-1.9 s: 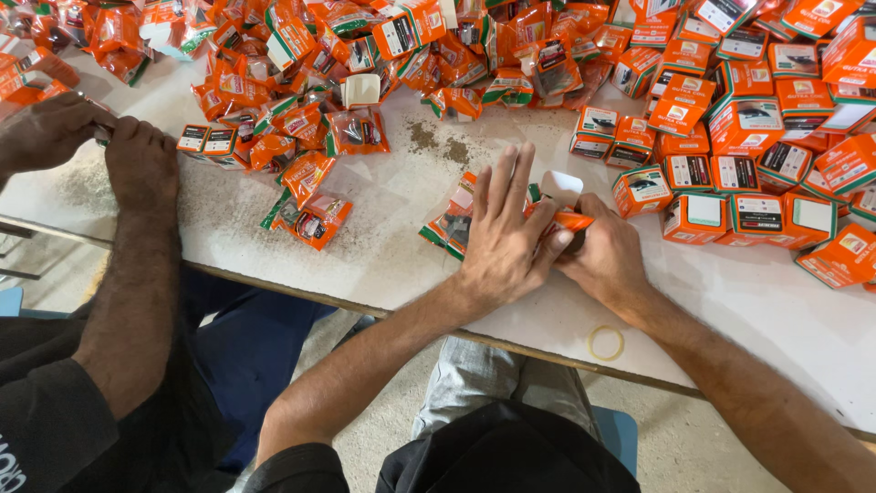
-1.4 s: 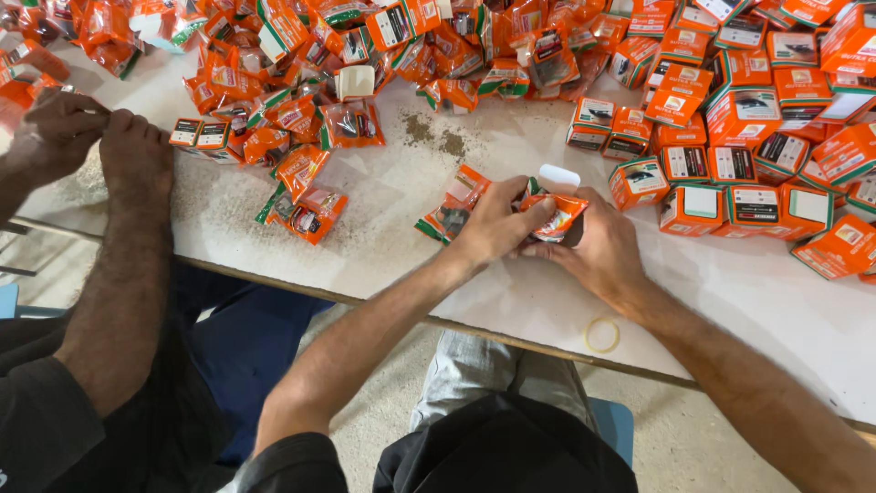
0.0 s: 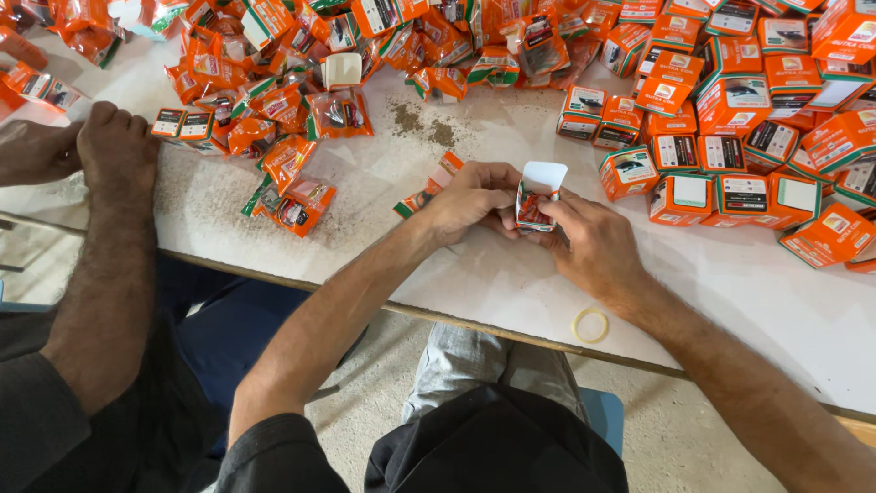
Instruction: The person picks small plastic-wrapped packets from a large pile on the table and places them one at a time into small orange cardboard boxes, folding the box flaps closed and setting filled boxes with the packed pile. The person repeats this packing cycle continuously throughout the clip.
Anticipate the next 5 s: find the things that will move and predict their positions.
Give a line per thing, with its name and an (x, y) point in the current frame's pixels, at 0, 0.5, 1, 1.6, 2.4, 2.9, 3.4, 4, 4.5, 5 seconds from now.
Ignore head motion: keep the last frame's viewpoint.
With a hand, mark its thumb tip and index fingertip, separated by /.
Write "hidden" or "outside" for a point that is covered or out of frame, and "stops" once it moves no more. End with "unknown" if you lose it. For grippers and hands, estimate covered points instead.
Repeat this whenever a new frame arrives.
small orange cardboard box: (389, 11) (389, 11) (389, 11) (389, 11) (561, 170) (554, 204) (546, 212) (512, 220) (517, 201) (500, 207)
orange plastic packet: (428, 189) (428, 189) (428, 189) (428, 189) (428, 189) (428, 189) (428, 189) (432, 180) (481, 209) (509, 214)
left hand: (522, 194)/(536, 192) (536, 197)/(538, 192) (534, 236)/(540, 210) (518, 222)/(525, 190) (547, 230)/(545, 132) (533, 206)/(542, 177) (532, 224)/(536, 205) (479, 208)/(476, 195) (468, 223)/(476, 194) (498, 224)/(501, 201)
right hand: (532, 239)/(540, 209) (528, 238)/(555, 201) (535, 236)/(569, 187) (565, 203)/(569, 187) (534, 218)/(590, 130) (531, 230)/(580, 137) (525, 241)/(558, 150) (518, 244)/(522, 188) (509, 240)/(524, 198) (501, 249)/(506, 197)

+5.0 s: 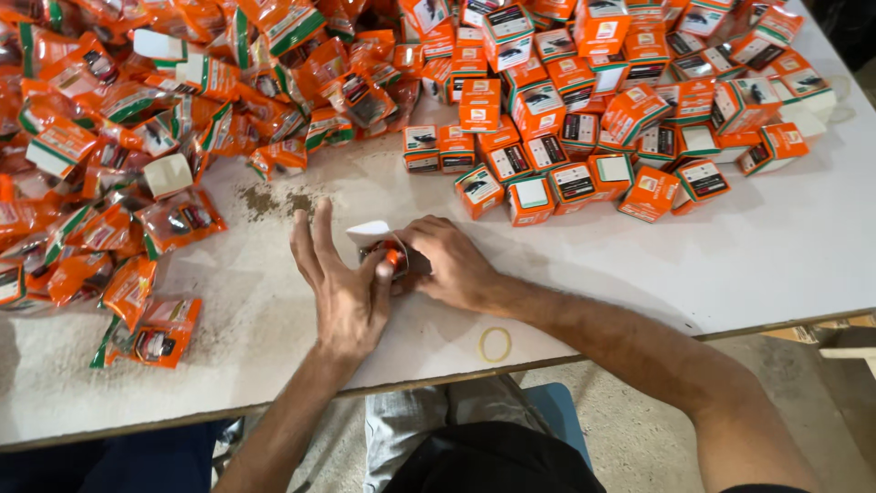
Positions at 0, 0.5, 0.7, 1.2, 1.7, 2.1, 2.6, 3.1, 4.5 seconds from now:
small orange cardboard box: (383, 252) (373, 258) (373, 257) (385, 271) (380, 274) (386, 272) hidden hidden hidden
small orange cardboard box: (205, 75) (205, 75) (205, 75) (205, 75) (205, 75) (209, 70) (214, 65) (217, 61) (382, 231)
orange plastic packet: (278, 157) (278, 157) (278, 157) (278, 157) (278, 157) (278, 157) (278, 157) (278, 157) (381, 241)
left hand: (389, 267)/(383, 245) (376, 251)/(378, 244) (366, 262)/(379, 245) (371, 260)/(380, 241) (373, 289)/(372, 270) (370, 297)/(382, 277) (360, 261)/(347, 236) (213, 55)/(189, 34) (389, 268)/(382, 226)
right hand: (404, 287)/(390, 238) (389, 298)/(385, 236) (389, 295)/(379, 249) (390, 296)/(391, 262) (388, 294)/(390, 258) (390, 295)/(373, 242) (440, 148)/(452, 79) (402, 221)/(388, 178) (398, 270)/(390, 228)

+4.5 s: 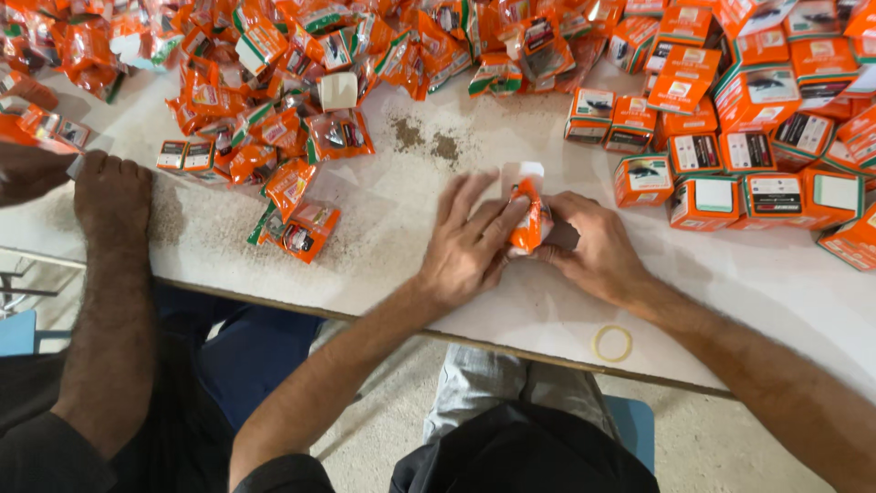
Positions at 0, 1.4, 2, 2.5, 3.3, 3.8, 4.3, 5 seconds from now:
small orange cardboard box: (526, 208) (519, 217) (528, 222) (527, 224) (573, 159) (628, 71) stops
small orange cardboard box: (337, 92) (337, 92) (337, 92) (337, 92) (337, 92) (502, 204) (516, 241) (548, 235)
orange plastic packet: (302, 229) (302, 229) (302, 229) (302, 229) (302, 229) (302, 229) (292, 216) (515, 228)
left hand: (519, 249)/(530, 203) (501, 214)/(526, 203) (514, 224)/(523, 201) (516, 247)/(523, 228) (451, 199)/(450, 166) (498, 189)/(480, 153) (323, 238)/(328, 204) (524, 245)/(535, 234)
right hand: (528, 253)/(532, 206) (536, 254)/(522, 207) (540, 251)/(536, 233) (535, 253)/(552, 213) (565, 196)/(572, 146) (519, 239)/(521, 171) (518, 256)/(526, 212) (542, 248)/(537, 225)

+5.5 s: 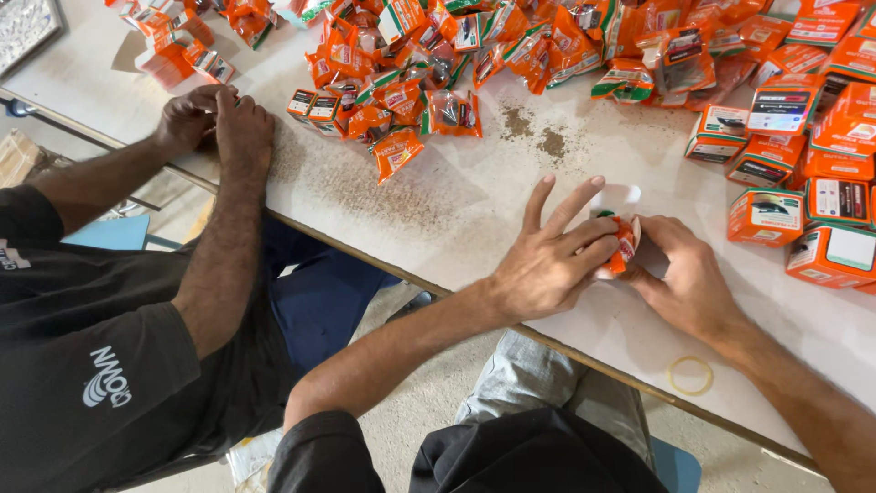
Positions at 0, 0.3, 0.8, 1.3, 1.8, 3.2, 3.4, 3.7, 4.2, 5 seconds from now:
orange plastic packet: (616, 246) (620, 242) (612, 239) (594, 243) hidden hidden hidden hidden hidden hidden
small orange cardboard box: (465, 32) (465, 32) (465, 32) (465, 32) (465, 32) hidden hidden outside (615, 203) (581, 227)
left hand: (604, 272)/(617, 245) (620, 239)/(622, 222) (604, 225)/(609, 215) (609, 229)/(606, 227) (611, 265)/(619, 237) unknown
right hand: (614, 272)/(623, 227) (610, 268)/(627, 231) (610, 268)/(636, 218) (605, 267)/(623, 240) (616, 265)/(645, 229) (580, 278)/(588, 223) (572, 278)/(577, 223) (565, 276)/(567, 217) (595, 243)/(644, 185) (570, 270)/(596, 211)

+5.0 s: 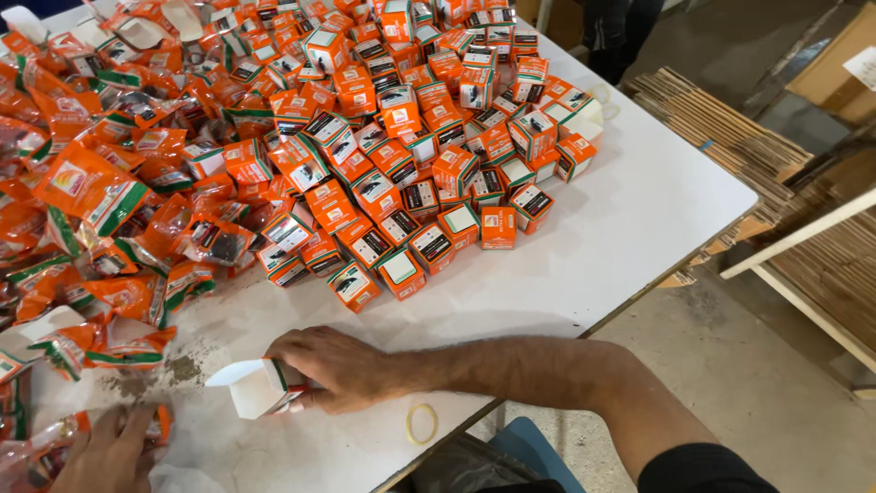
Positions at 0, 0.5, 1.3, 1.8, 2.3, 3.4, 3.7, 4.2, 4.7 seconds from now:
small orange cardboard box: (260, 386) (273, 405) (253, 410) hidden hidden (303, 178) (323, 235) stops
orange plastic packet: (140, 427) (258, 432) (261, 417) hidden hidden hidden hidden hidden hidden
small orange cardboard box: hidden hidden hidden hidden hidden (9, 333) outside (293, 317) (280, 348)
orange plastic packet: hidden hidden hidden hidden hidden (132, 330) (132, 330) (132, 330) (196, 338)
left hand: (164, 449)/(161, 392) (274, 429)/(257, 404) (248, 403)/(236, 387) unknown
right hand: (299, 412)/(266, 360) (309, 434)/(271, 386) (299, 438)/(255, 378) unknown

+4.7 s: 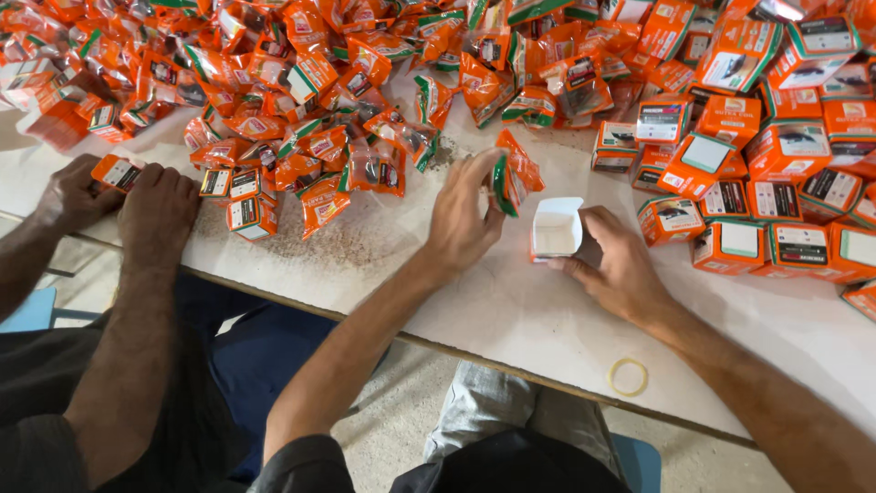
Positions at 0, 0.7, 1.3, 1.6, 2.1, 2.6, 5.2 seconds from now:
orange plastic packet: (512, 173) (551, 235) (549, 236) (538, 235) hidden hidden hidden
left hand: (496, 204)/(504, 161) (557, 251)/(560, 221) (550, 224)/(553, 211) (527, 228)/(549, 217) (536, 242)/(555, 217) (533, 265)/(540, 248) (537, 250)/(533, 227)

